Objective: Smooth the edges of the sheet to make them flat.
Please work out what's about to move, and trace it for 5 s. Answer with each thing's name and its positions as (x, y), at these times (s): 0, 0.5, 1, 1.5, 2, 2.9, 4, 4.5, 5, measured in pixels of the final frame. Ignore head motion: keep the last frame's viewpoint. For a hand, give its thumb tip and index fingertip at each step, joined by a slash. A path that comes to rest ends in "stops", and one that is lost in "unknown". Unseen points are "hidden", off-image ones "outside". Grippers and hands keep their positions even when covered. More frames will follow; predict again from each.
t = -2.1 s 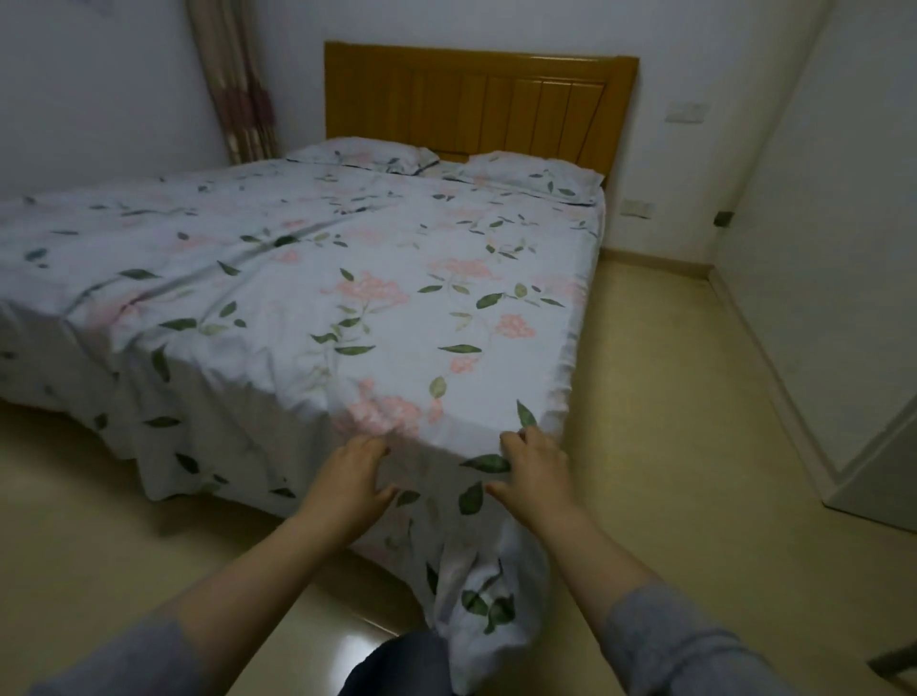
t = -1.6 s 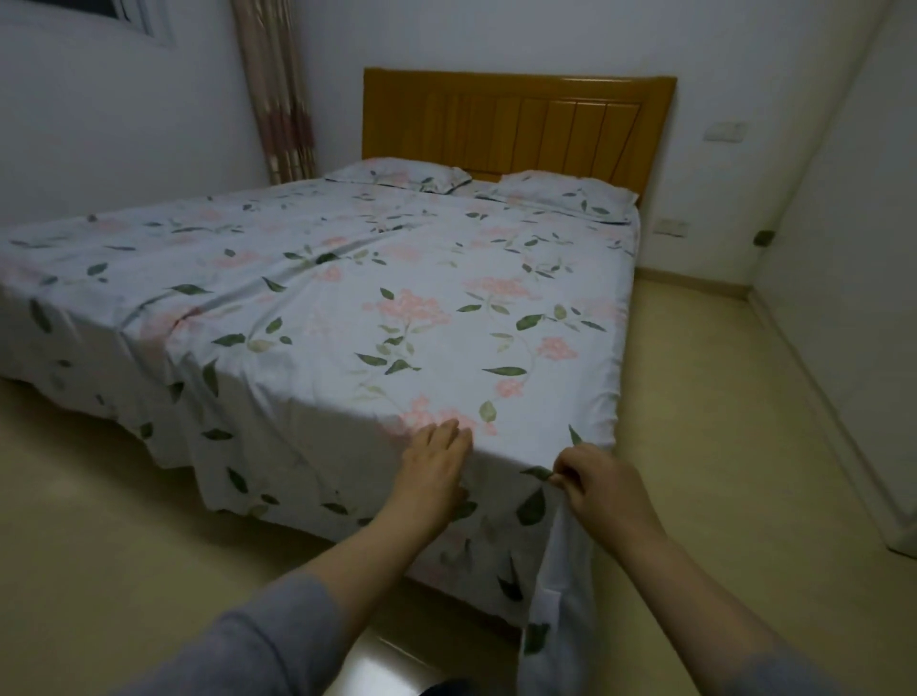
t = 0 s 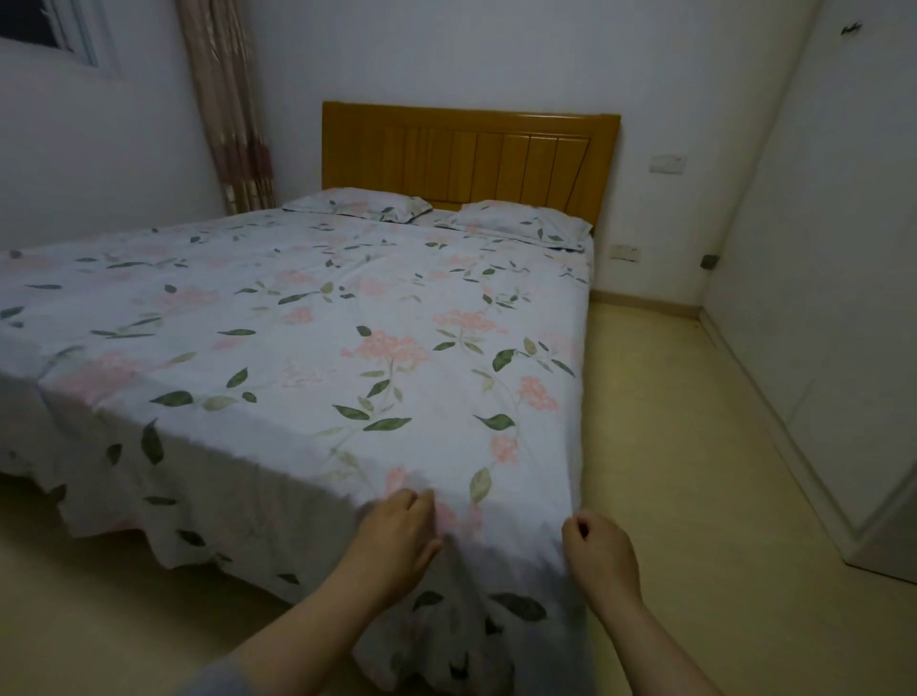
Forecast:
white floral bed sheet: (351, 339) (344, 341) (337, 340) (338, 333) (393, 328) (432, 299) (494, 297) (480, 297) (472, 296)
left hand: (445, 529)/(437, 482) (468, 544)/(462, 488) (450, 510)/(438, 518) (462, 491)/(457, 491) (560, 479)/(525, 466) (570, 424)/(539, 419) (579, 412)/(568, 420) (596, 403)/(576, 405) (581, 401)/(566, 387)
right hand: (574, 522)/(579, 545) (536, 497)/(560, 517) (563, 515)/(561, 535) (564, 489)/(567, 500) (613, 464)/(612, 456) (562, 396)/(555, 401) (590, 383)/(592, 389) (588, 367)/(571, 364) (584, 349)/(583, 352)

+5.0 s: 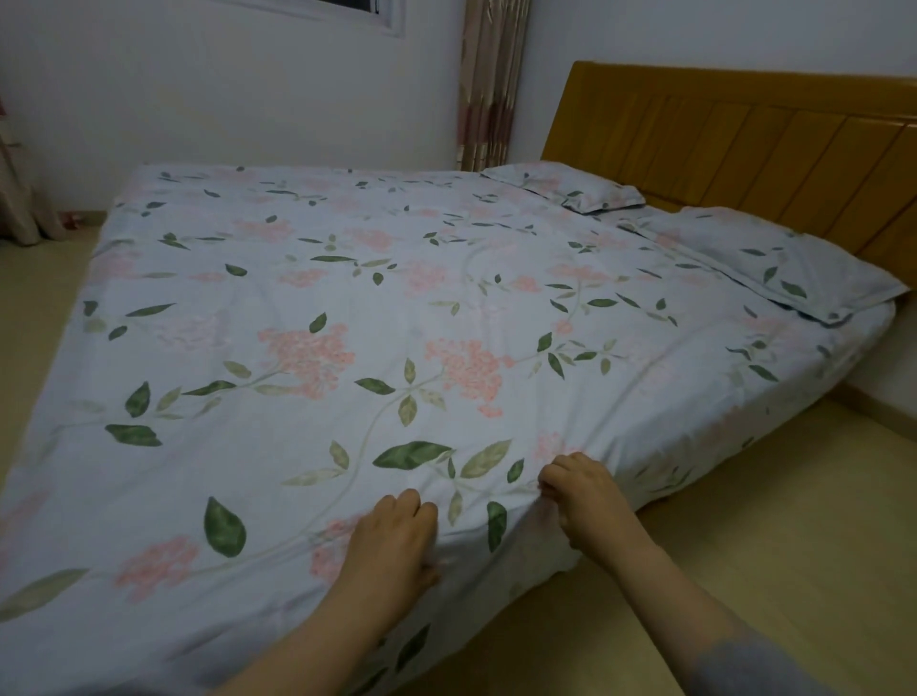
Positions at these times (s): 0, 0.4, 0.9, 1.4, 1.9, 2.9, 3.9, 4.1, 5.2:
white floral bed sheet: (355, 319) (354, 315) (350, 318) (348, 316) (365, 312) (394, 316) (361, 317) (363, 313) (359, 324)
left hand: (437, 575)/(428, 534) (470, 541)/(446, 509) (551, 519)/(538, 449) (605, 458)/(577, 430) (643, 465)/(601, 409) (629, 475)/(624, 403) (562, 522)/(547, 438) (497, 542)/(486, 455) outside
right hand: (553, 490)/(544, 494) (583, 488)/(570, 445) (623, 482)/(614, 484) (654, 449)/(650, 414) (692, 461)/(687, 456) (664, 389)/(686, 361) (623, 446)/(637, 419) (545, 492)/(558, 456) outside/(217, 626)

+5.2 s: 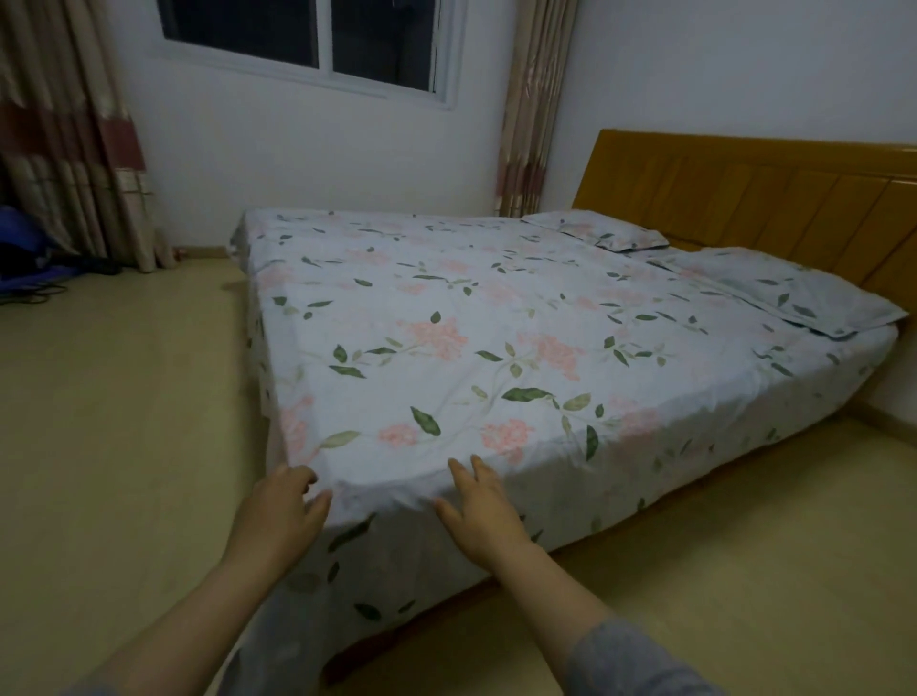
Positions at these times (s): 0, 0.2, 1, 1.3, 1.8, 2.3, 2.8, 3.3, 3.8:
white floral bed sheet: (466, 319) (464, 316) (463, 314) (461, 311) (461, 314) (461, 314) (463, 323) (459, 325) (447, 312)
left hand: (327, 487)/(316, 481) (316, 456)/(303, 471) (262, 427)/(263, 442) (296, 434)/(297, 425) (336, 405)/(334, 387) (497, 326)/(490, 321) (534, 315)/(519, 302) (416, 309)/(392, 297) (238, 356)/(202, 352)
right hand: (435, 494)/(450, 453) (415, 463)/(432, 427) (373, 417)/(391, 396) (362, 453)/(382, 463) (444, 409)/(461, 390) (548, 338)/(560, 327) (560, 310)/(573, 300) (459, 304)/(469, 295) (303, 334)/(318, 321)

